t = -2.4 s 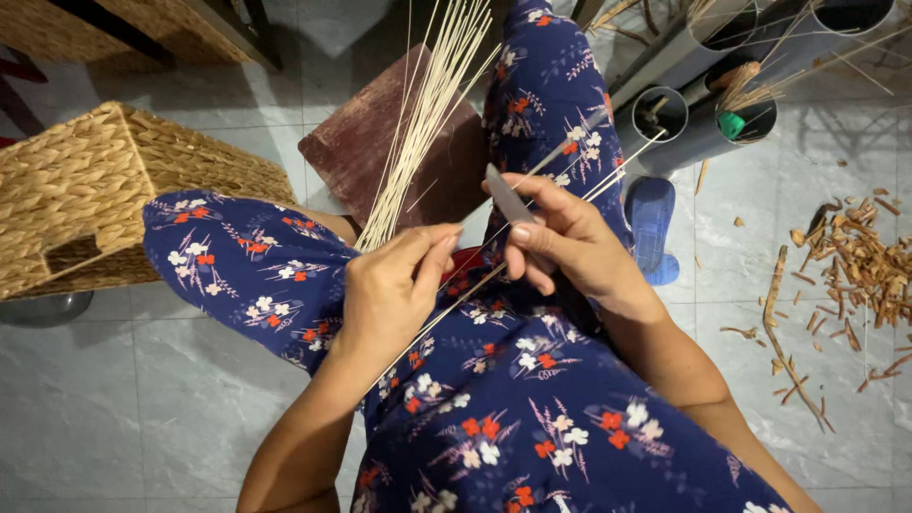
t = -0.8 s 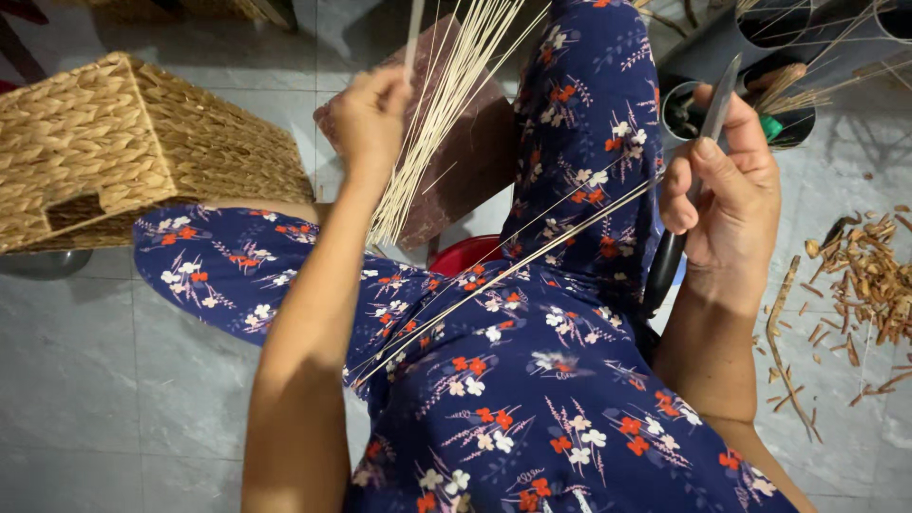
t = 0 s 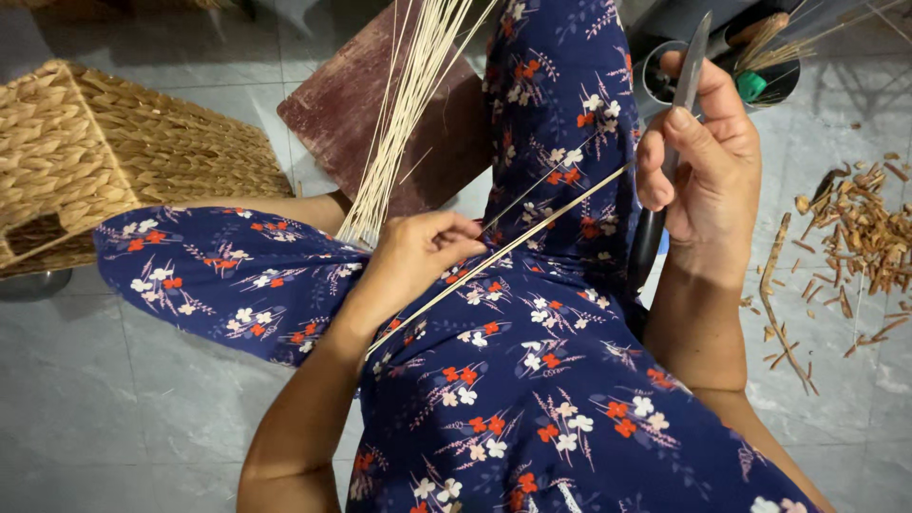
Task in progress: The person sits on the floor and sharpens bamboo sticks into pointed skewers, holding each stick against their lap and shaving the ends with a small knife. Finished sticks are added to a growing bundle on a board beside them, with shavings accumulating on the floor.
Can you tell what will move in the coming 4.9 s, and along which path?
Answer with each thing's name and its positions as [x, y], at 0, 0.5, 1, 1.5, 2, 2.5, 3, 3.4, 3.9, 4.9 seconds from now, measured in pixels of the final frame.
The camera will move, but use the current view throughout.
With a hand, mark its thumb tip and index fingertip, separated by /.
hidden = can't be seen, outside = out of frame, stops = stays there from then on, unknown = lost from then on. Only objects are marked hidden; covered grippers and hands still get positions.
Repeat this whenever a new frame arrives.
small knife with black handle: [670, 150] [554, 214] [542, 213] [649, 149] [530, 239] [609, 170] [557, 213] [606, 154] [589, 186] [528, 225]
thin bamboo stick: [484, 232] [456, 192] [476, 199] [499, 193] [493, 176] [504, 179] [480, 157] [504, 164] [288, 160] [479, 176]
left hand: [473, 240]/[472, 228] [444, 210]/[451, 203] [441, 228]/[444, 222] [418, 249]/[423, 251] [432, 230]/[449, 235] [411, 244]/[425, 250] [418, 223]/[434, 221] [419, 222]/[434, 227] [287, 124]/[294, 109] [428, 243]/[418, 209]
right hand: [677, 113]/[674, 71] [546, 194]/[530, 137] [529, 198]/[514, 145] [650, 107]/[648, 72] [515, 224]/[487, 165] [601, 138]/[591, 95] [549, 196]/[533, 137] [604, 131]/[600, 88] [581, 158]/[555, 131] [506, 199]/[476, 152]

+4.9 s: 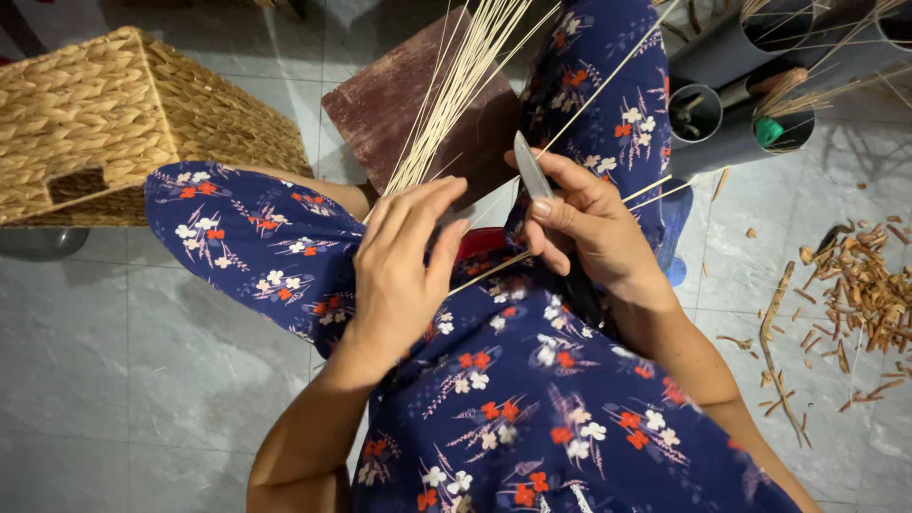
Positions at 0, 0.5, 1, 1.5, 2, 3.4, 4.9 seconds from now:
small knife with black handle: [556, 228] [567, 215] [678, 163] [564, 217] [637, 173] [702, 161] [591, 156]
thin bamboo stick: [534, 157] [540, 158] [472, 176] [551, 155] [291, 138] hidden hidden
thin bamboo stick: [506, 265] [506, 265] [506, 265] [506, 265] [506, 265] [521, 219] [251, 6]
thin bamboo stick: [517, 259] [517, 259] [517, 259] [517, 259] [517, 259] [514, 229] [515, 240]
left hand: [463, 229]/[458, 196] [455, 229]/[465, 212] [407, 240]/[417, 221] [459, 233]/[479, 244] [298, 98]/[319, 79] [468, 254]/[476, 253] outside
right hand: [539, 200]/[514, 155] [550, 190]/[535, 152] [686, 114]/[685, 73] [551, 199]/[536, 154] [645, 125]/[642, 91] [724, 115]/[706, 94] [589, 114]/[561, 87]

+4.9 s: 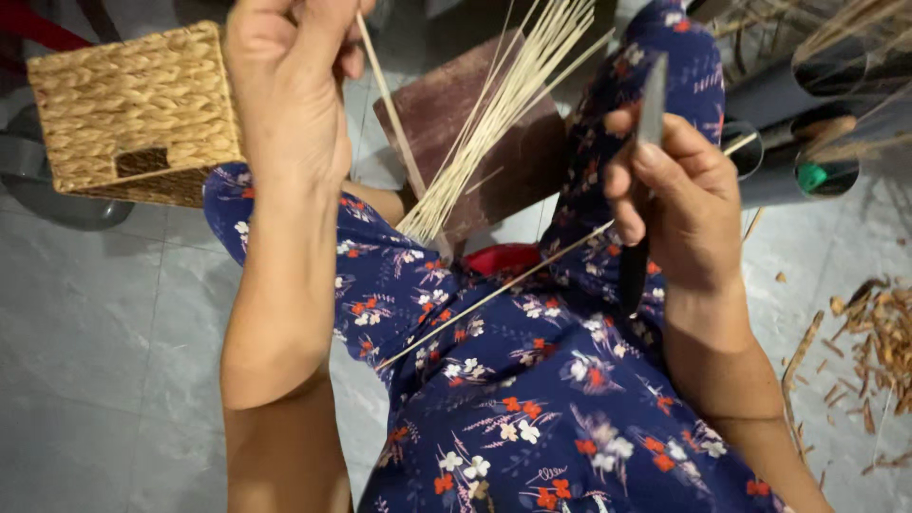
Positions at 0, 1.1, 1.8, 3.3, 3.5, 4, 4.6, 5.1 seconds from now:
small knife with black handle: [641, 185] [517, 131] [537, 36] [538, 41] [536, 44] [533, 54] [538, 64] [523, 75]
thin bamboo stick: [356, 21] outside outside outside outside outside outside outside
left hand: outside/[352, 5] outside outside [490, 13]/outside [488, 16]/outside outside outside outside
right hand: [645, 145]/[618, 116] [493, 97]/[490, 128] [535, 2]/outside [535, 11]/outside [532, 11]/outside [523, 14]/outside [524, 8]/outside [495, 29]/outside

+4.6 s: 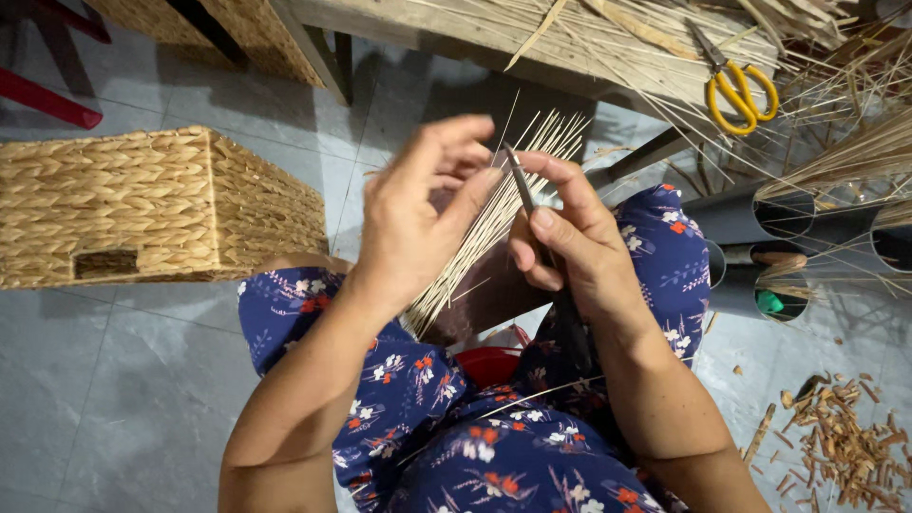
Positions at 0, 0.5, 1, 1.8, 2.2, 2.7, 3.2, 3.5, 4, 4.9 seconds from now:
small knife with black handle: [547, 256] [530, 259] [534, 262] [525, 263] [522, 271] [544, 236] [619, 201] [636, 194] [540, 244] [645, 216]
thin bamboo stick: [504, 162] [487, 158] [495, 122] [477, 123] [416, 109] [391, 128] [460, 184] [469, 199] [486, 185] [467, 238]
left hand: [495, 174]/[492, 136] [482, 144]/[475, 149] [486, 155]/[478, 118] [477, 139]/[484, 120] [415, 85]/[425, 78] [380, 93]/[354, 65] [462, 166]/[462, 161] [476, 183]/[474, 180] [484, 168]/[483, 165] [464, 233]/[467, 230]
right hand: [537, 211]/[517, 162] [506, 217]/[486, 177] [507, 205]/[488, 174] [496, 206]/[476, 180] [484, 214]/[466, 191] [527, 171]/[511, 156] [603, 153]/[581, 141] [619, 150]/[598, 137] [487, 213]/[491, 209] [703, 142]/[676, 178]

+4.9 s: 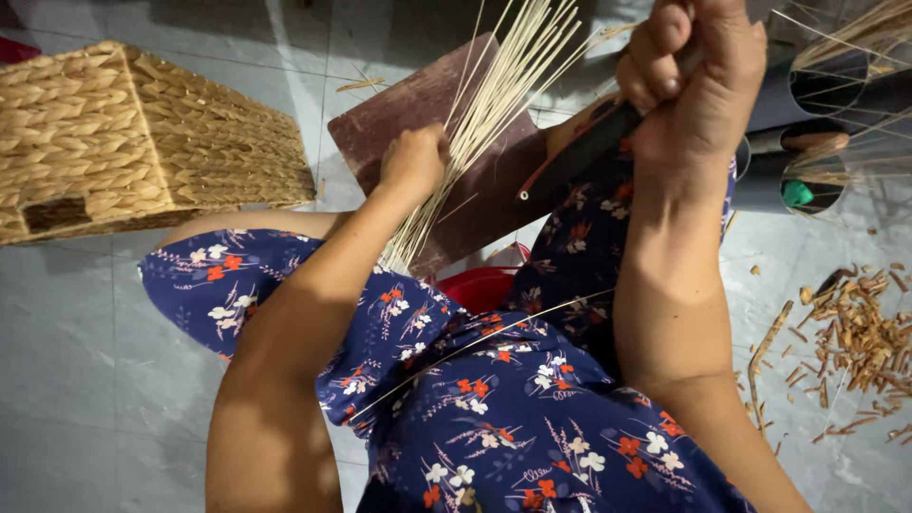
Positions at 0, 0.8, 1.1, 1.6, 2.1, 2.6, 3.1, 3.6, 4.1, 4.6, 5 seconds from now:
small knife with black handle: [648, 97] [626, 136] [779, 260] [541, 326] [545, 331] [623, 294] [657, 298] [799, 275] [539, 342] [560, 338] [580, 330]
thin bamboo stick: [506, 328] [566, 304] [464, 273] [541, 373] [572, 399] [641, 422] [605, 425] [489, 319] [576, 415] [618, 431] [626, 442]
left hand: [445, 145]/[448, 141] [514, 304]/[522, 301] [440, 266]/[455, 257] [487, 295]/[499, 286] [454, 346]/[460, 340] [423, 380]/[430, 374] [380, 393]/[387, 387] [339, 386]/[348, 380] [449, 348]/[452, 345] [443, 366]/[446, 363] [424, 381]/[430, 378]
right hand: outside/[690, 38] [734, 24]/[689, 93] [845, 203]/[726, 220] [532, 318]/[518, 254] [533, 316]/[528, 276] [612, 272]/[614, 240] [656, 268]/[657, 240] [797, 238]/[805, 222] [516, 338]/[501, 291] [543, 328]/[528, 289] [570, 312]/[558, 277]

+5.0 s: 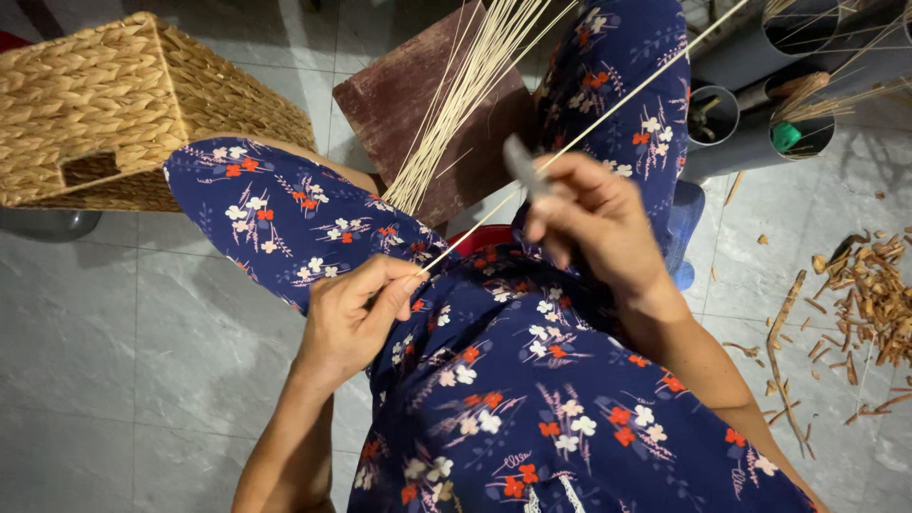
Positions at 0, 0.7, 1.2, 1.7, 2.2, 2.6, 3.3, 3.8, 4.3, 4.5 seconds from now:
small knife with black handle: [556, 221] [642, 188] [760, 149] [521, 160] [502, 175] [564, 141] [503, 195] [512, 195] [561, 170] [570, 168]
thin bamboo stick: [549, 161] [536, 196] [336, 127] [362, 44] [317, 79] [351, 100] [481, 131] [491, 140] [476, 172] [466, 185]
left hand: [410, 275]/[416, 276] [371, 302]/[376, 298] [286, 269]/[298, 264] [380, 65]/[387, 58] [429, 97]/[439, 88] [360, 118]/[353, 83] [437, 167]/[438, 167] [439, 184]/[437, 185] [423, 208]/[421, 208] [417, 214]/[417, 214]
right hand: [544, 201]/[532, 173] [632, 157]/[632, 130] [772, 100]/[781, 72] [516, 140]/[497, 115] [488, 131]/[481, 88] [558, 108]/[551, 59] [481, 175]/[470, 136] [494, 178]/[482, 147] [547, 146]/[540, 114] [556, 145]/[550, 113]

